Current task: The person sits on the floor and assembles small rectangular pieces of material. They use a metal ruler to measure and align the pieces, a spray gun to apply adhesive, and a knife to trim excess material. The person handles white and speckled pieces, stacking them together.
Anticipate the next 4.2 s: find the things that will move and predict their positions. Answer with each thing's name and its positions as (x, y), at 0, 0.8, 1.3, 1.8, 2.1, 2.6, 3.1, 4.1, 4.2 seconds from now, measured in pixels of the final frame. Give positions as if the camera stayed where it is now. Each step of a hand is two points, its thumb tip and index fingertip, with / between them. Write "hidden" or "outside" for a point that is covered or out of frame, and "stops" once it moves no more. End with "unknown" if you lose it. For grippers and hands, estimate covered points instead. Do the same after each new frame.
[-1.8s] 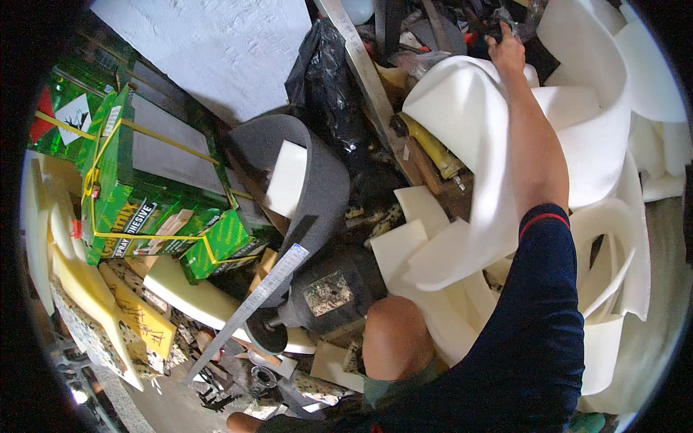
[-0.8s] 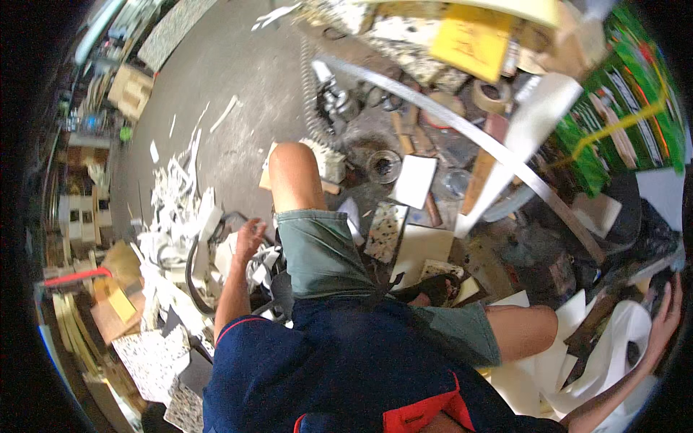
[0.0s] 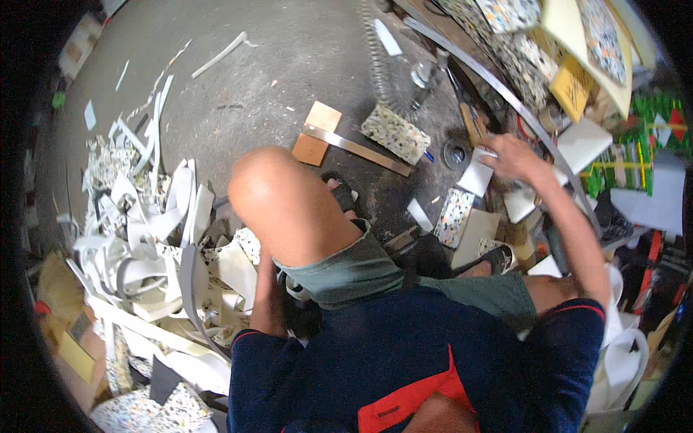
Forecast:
orange board with metal handle: (321, 134) (309, 140) (236, 82) (144, 164) (143, 111) (227, 46) (233, 56) (233, 65) (233, 66)
metal spray gun: (427, 78) (427, 78) (427, 78) (427, 78) (427, 78) (438, 77) (435, 86) (298, 56) (298, 57)
speckled foam rectangle: (395, 133) (395, 133) (395, 133) (388, 128) (399, 140) (429, 174) stops
left hand: (283, 221)/(282, 219) (312, 204)/(314, 203) (263, 102)/(275, 99) (182, 195)/(195, 194) (179, 151)/(183, 151) (247, 85)/(259, 88) (252, 85)/(271, 90) (254, 90)/(270, 96) (254, 91)/(270, 97)
right hand: (485, 161)/(485, 145) (384, 159)/(388, 152) (327, 161)/(324, 146) (399, 140)/(407, 116) (406, 164)/(413, 139) (431, 85)/(459, 81) (439, 90)/(447, 91) (300, 38)/(301, 50) (300, 38)/(302, 50)

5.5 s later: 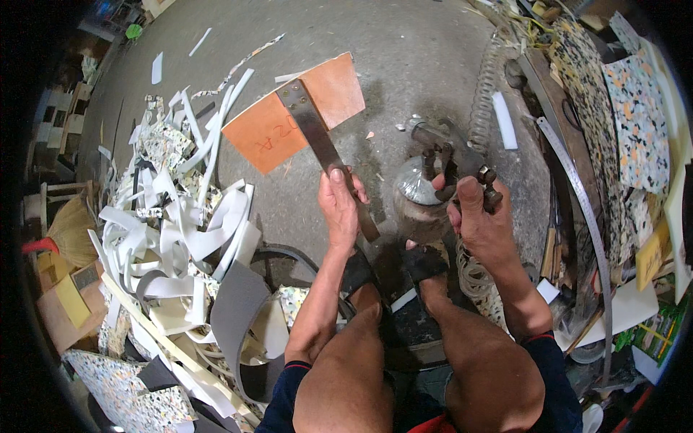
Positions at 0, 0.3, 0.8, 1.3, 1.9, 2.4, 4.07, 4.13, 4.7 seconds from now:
orange board with metal handle: (302, 115) (322, 117) (324, 123) (324, 120) (347, 147) (350, 210) (351, 245) stops
metal spray gun: (435, 182) (417, 191) (393, 217) (401, 216) (494, 200) (530, 202) hidden (530, 199) (530, 199)
white foam sheet: hidden hidden hidden hidden hidden hidden (149, 235) (176, 203) (378, 174)
left hand: (337, 170)/(351, 171) (361, 171)/(363, 169) (358, 176)/(365, 184) (361, 169)/(365, 179) (359, 196)/(360, 204) (368, 233)/(353, 223) (150, 297)/(148, 261) (174, 273)/(177, 235) (346, 214)/(355, 202)
right hand: (464, 171)/(438, 183) (452, 191)/(436, 192) (452, 219)/(416, 205) (436, 204)/(423, 226) (559, 202)/(531, 188) (552, 201)/(551, 192) (352, 218)/(339, 193) (323, 218)/(319, 181) (405, 169)/(400, 172)

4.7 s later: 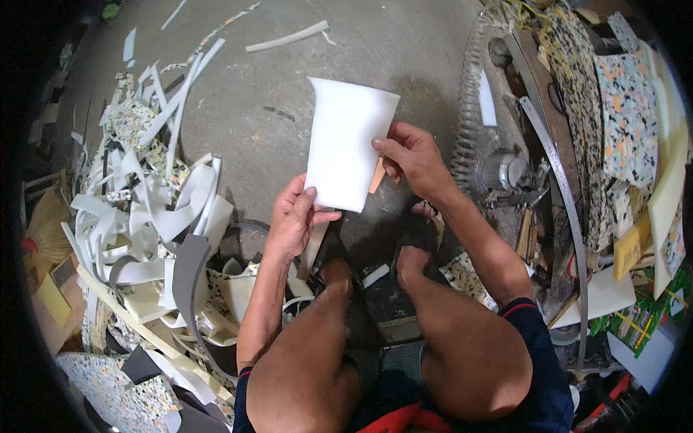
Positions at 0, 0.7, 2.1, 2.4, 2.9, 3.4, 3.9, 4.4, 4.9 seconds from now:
orange board with metal handle: (376, 176) (344, 168) (332, 165) stops
white foam sheet: (348, 144) (421, 197) (371, 203) (367, 205) (367, 203) (365, 203) (369, 205) (367, 203) (364, 202)
left hand: (313, 187)/(324, 173) (313, 215)/(309, 194) (355, 207)/(353, 209) (352, 208)/(350, 211) (351, 206)/(350, 209) (350, 205)/(349, 208) (353, 209)/(351, 212) (351, 206)/(349, 208) (349, 204)/(348, 208)
right hand: (377, 139)/(372, 143) (430, 212)/(433, 201) (386, 199)/(389, 196) (383, 202)/(387, 200) (383, 199)/(387, 198) (381, 199)/(386, 195) (385, 203)/(389, 200) (383, 198)/(387, 197) (380, 197)/(385, 195)

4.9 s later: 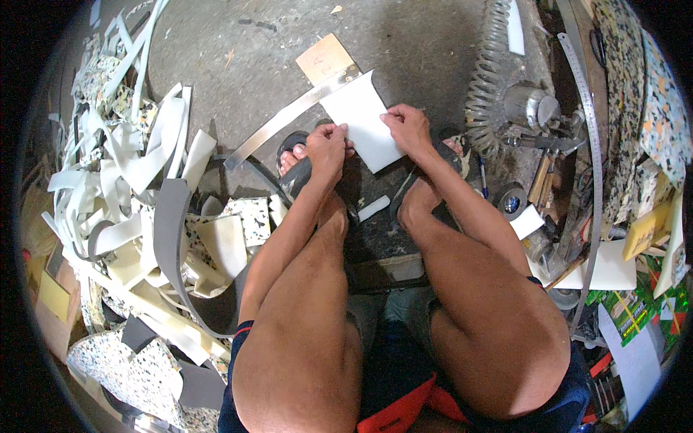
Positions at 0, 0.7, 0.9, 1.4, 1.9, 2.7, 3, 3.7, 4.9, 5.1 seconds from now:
orange board with metal handle: (324, 76) (324, 76) (324, 76) (326, 78) (319, 67) (315, 96) (315, 84) (320, 68) (316, 78) (317, 79)
white foam sheet: (363, 121) (356, 105) (361, 104) (350, 106) (372, 112) (362, 32) (382, 48) stops
long knife with wooden handle: (544, 158) (544, 158) (544, 158) (544, 158) (544, 158) (544, 158) (544, 167) hidden (391, 102) (407, 131)
left hand: (344, 124)/(343, 128) (327, 124)/(330, 126) (301, 114)/(295, 105) (302, 115)/(294, 102) (291, 111)/(282, 101) (261, 83)/(279, 67) (281, 56)/(298, 45) (345, 87)/(349, 66) (345, 92)/(348, 68) (342, 87)/(343, 65)
right hand: (382, 116)/(388, 114) (345, 136)/(336, 108) (339, 139)/(331, 108) (342, 139)/(352, 95) (386, 131)/(401, 102) (524, 183)/(530, 186) (535, 176)/(544, 176) (489, 272)/(500, 258) (418, 154)/(423, 142) (436, 184)/(442, 173)

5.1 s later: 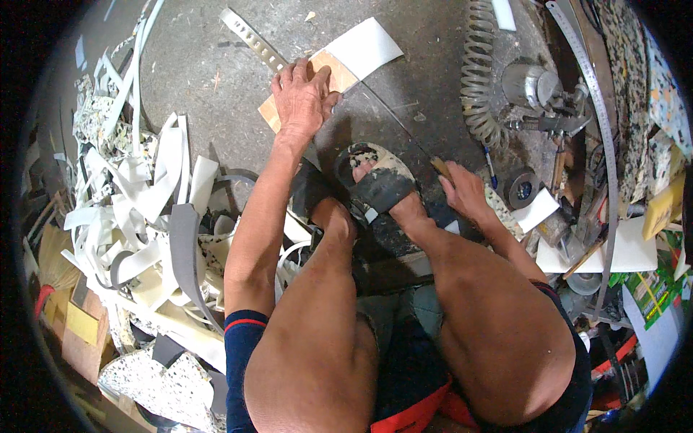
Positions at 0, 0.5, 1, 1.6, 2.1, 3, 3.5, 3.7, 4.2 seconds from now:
orange board with metal handle: (303, 89) (306, 93) (314, 101) (301, 71) (305, 71) (304, 74) (303, 74) (302, 75) (309, 110)
white foam sheet: (365, 47) (365, 47) (358, 47) (407, 9) stops
long knife with wooden handle: (403, 128) (425, 71) (368, 16) (386, 60) (343, 66) (344, 67) (370, 95) (430, 153) (369, 28)
left hand: (331, 93)/(327, 71) (279, 76)/(291, 52) (267, 88)/(283, 70) (276, 105)/(269, 90) (282, 107)/(276, 92) (279, 106)/(274, 91) (278, 104)/(274, 90) (275, 107)/(270, 91) (278, 143)/(273, 121)
right hand: (441, 178)/(447, 165) (423, 93)/(437, 76) (390, 43)/(397, 26) (398, 85)/(406, 64) (383, 119)/(385, 96) (381, 113)/(382, 98) (402, 139)/(403, 121) (444, 183)/(446, 163) (366, 75)/(367, 55)

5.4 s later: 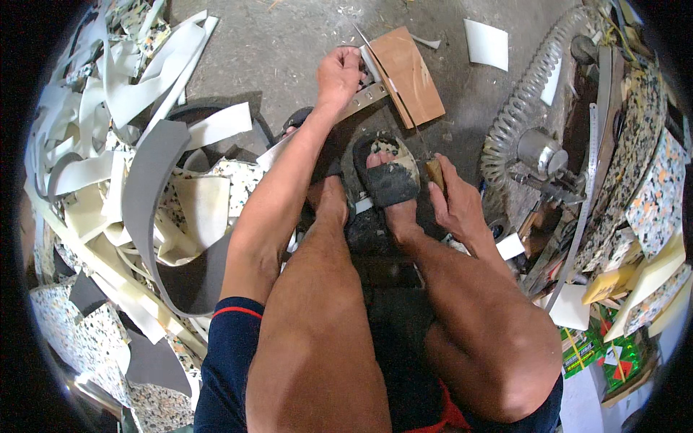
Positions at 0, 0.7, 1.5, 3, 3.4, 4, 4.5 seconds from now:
long knife with wooden handle: (409, 117) (406, 113) (411, 117) (425, 134) (439, 146) (454, 146) (454, 146)
thin white foam strip: (370, 64) (372, 66) (369, 65) (372, 69) (350, 53) outside outside
left hand: (356, 50)/(359, 57) (358, 48)/(361, 54) (356, 49)/(358, 53) (370, 65)/(362, 70) (346, 55)/(342, 64) (338, 116)/(337, 90) (319, 125)/(313, 94)
right hand: (432, 187)/(441, 156) (427, 174)/(434, 133) (434, 183)/(439, 144) (456, 199)/(457, 155) (477, 219)/(480, 175) (470, 96)/(486, 68) (431, 21)/(406, 5)

